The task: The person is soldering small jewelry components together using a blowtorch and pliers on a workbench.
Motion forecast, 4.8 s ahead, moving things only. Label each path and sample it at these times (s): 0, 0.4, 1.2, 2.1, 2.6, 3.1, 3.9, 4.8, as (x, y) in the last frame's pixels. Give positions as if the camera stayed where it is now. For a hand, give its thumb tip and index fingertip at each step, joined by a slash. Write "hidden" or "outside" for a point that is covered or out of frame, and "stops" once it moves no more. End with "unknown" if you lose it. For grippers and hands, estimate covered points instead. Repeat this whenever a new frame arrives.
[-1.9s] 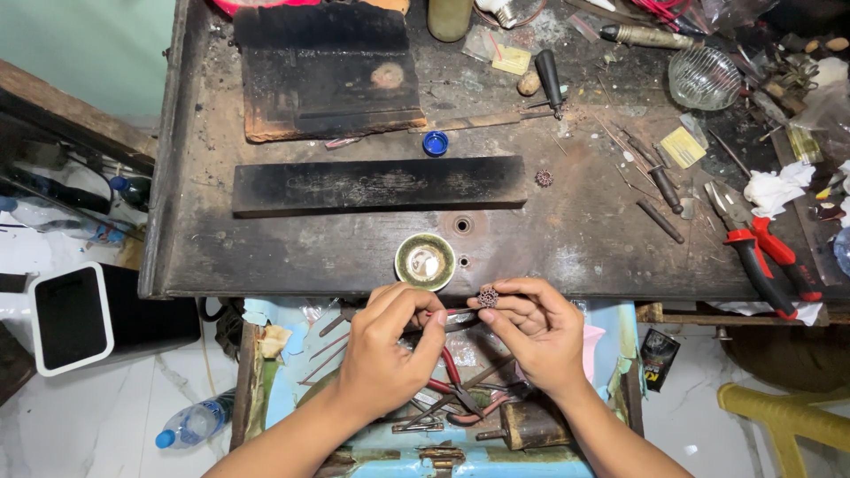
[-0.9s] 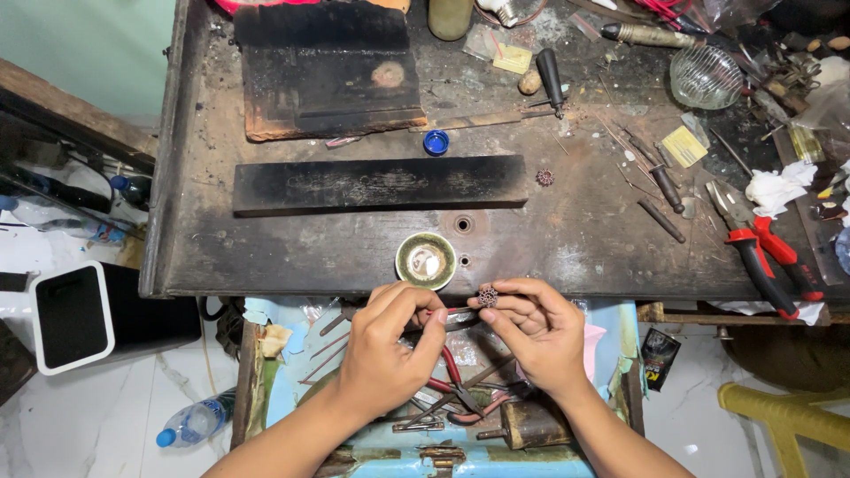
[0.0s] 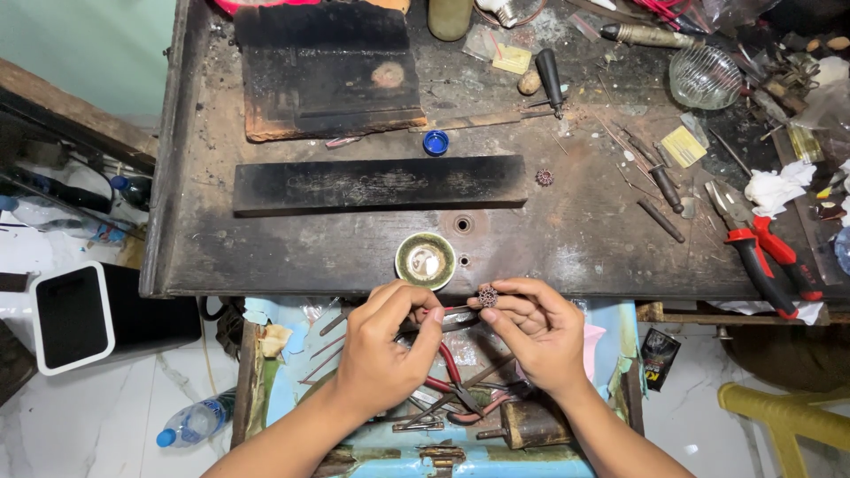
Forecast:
small flower-shaped jewelry piece: (487, 296) (485, 304) (468, 351) (477, 371) stops
thin red applicator stick: (456, 309) (408, 270) stops
left hand: (435, 310)/(433, 316) (392, 280)/(393, 282) (440, 327)/(448, 319) (468, 371)/(473, 364) (471, 367)/(472, 365) stops
right hand: (485, 318)/(494, 292) (484, 325)/(491, 298) (475, 364)/(477, 342) (488, 387)/(489, 366) (489, 376)/(487, 365) stops

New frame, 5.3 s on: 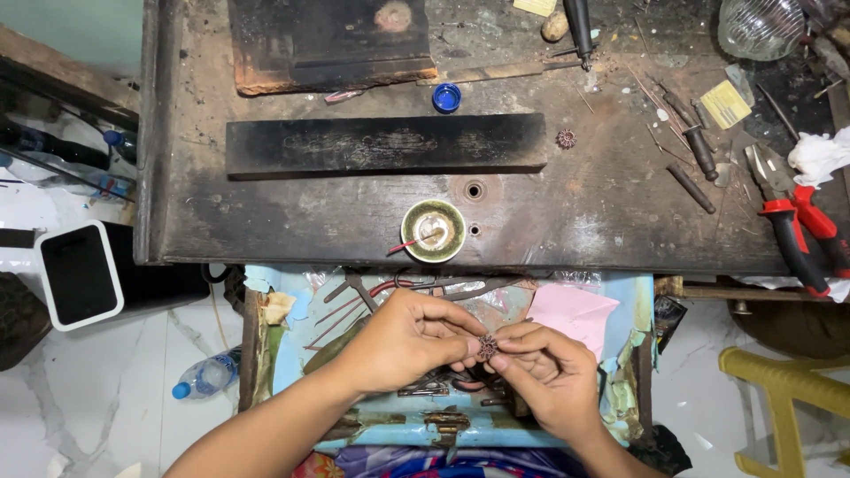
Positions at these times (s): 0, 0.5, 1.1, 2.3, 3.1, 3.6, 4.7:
small flower-shaped jewelry piece: (487, 347) (486, 353) (489, 357) (483, 366) (480, 361) (476, 349) (464, 214)
left hand: (478, 349)/(485, 338) (480, 350)/(485, 343) (482, 359)/(487, 349) (480, 357)/(489, 353) (476, 351)/(484, 349) (472, 342)/(477, 339) (496, 386)/(493, 371)
right hand: (496, 363)/(501, 350) (491, 371)/(498, 333) (489, 376)/(497, 348) (492, 382)/(496, 366) (481, 380)/(491, 347) (477, 367)/(483, 338) (464, 228)/(469, 207)

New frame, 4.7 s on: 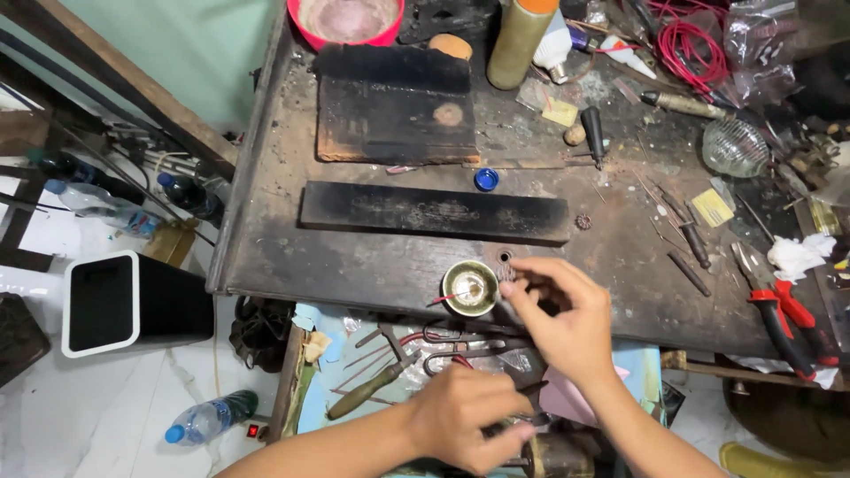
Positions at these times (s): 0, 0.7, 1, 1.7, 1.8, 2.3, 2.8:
small flower-shaped jewelry piece: (506, 274) (459, 207) (445, 205) stops
right hand: (505, 285)/(510, 268) (462, 217)/(464, 204) (446, 214)/(448, 201) stops

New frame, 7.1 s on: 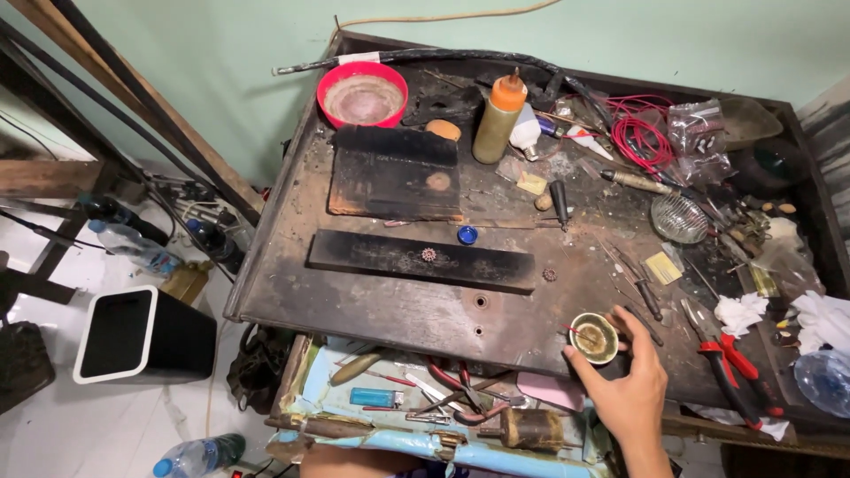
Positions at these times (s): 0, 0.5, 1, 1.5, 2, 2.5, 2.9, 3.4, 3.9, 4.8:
long-necked metal blowtorch: hidden hidden hidden hidden hidden (184, 341) (274, 370) (401, 377) (464, 375) (455, 341)
turquoise lighter: (376, 397) (376, 397) (376, 397) (376, 397) (376, 397) (376, 397) (376, 397) hidden hidden (386, 461)
right hand: (573, 352)/(616, 310) (573, 352)/(617, 311) (586, 365)/(644, 327) (644, 428)/(694, 427) (602, 424)/(632, 407) outside/(333, 460) outside (392, 465)/(378, 462) (435, 462)/(420, 462) (434, 426)/(428, 406)

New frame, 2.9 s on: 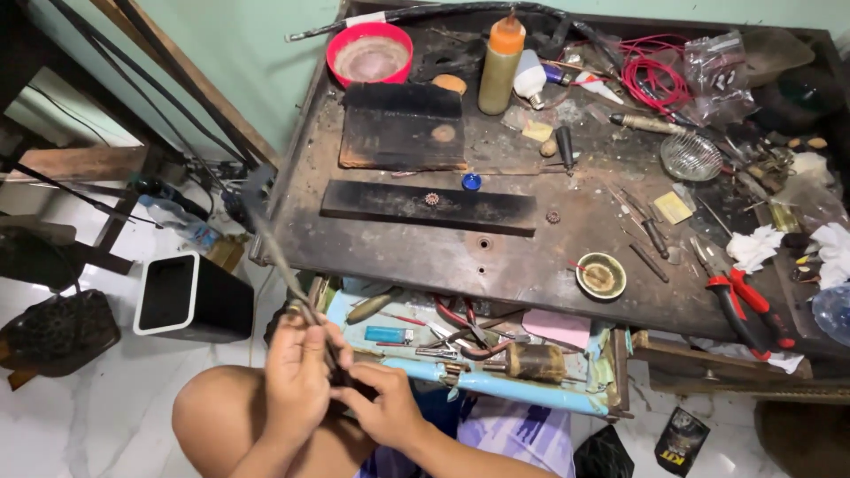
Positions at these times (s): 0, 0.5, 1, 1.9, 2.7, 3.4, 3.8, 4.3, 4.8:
long-necked metal blowtorch: (292, 285) (409, 303) (468, 302) (460, 272) (488, 262) (462, 305) (446, 307) (451, 310) (418, 297)
turquoise lighter: (388, 335) hidden hidden (394, 372) (404, 374) (416, 260) (434, 258) (432, 270) (390, 306)
left hand: (318, 330)/(326, 327) (382, 345)/(393, 339) (411, 341)/(394, 343) (420, 369)/(405, 358) (429, 366)/(423, 371) (427, 236)/(430, 241) (430, 236)/(442, 261) (428, 253)/(433, 290) (407, 343)/(406, 323)
right hand: (332, 390)/(347, 393) (401, 377)/(389, 377) (440, 376)/(428, 379) (440, 346)/(435, 330) (451, 329)/(444, 331) (443, 382)/(474, 327) (428, 387)/(459, 327) (431, 377)/(467, 317) (407, 375)/(431, 310)

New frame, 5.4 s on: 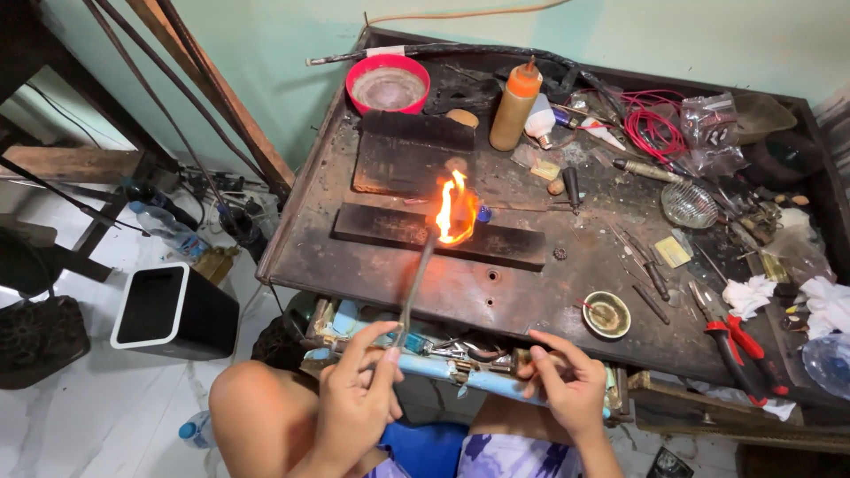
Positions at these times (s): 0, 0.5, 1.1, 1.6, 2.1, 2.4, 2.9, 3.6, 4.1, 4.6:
long-necked metal blowtorch: (406, 312) (412, 308) (396, 299) (395, 297) (400, 298) stops
left hand: (392, 352)/(396, 326) (399, 346)/(404, 317) (387, 338)/(390, 307) (386, 334)/(389, 306) (389, 334)/(396, 304) stops
right hand: (534, 354)/(528, 337) (549, 343)/(539, 337) stops

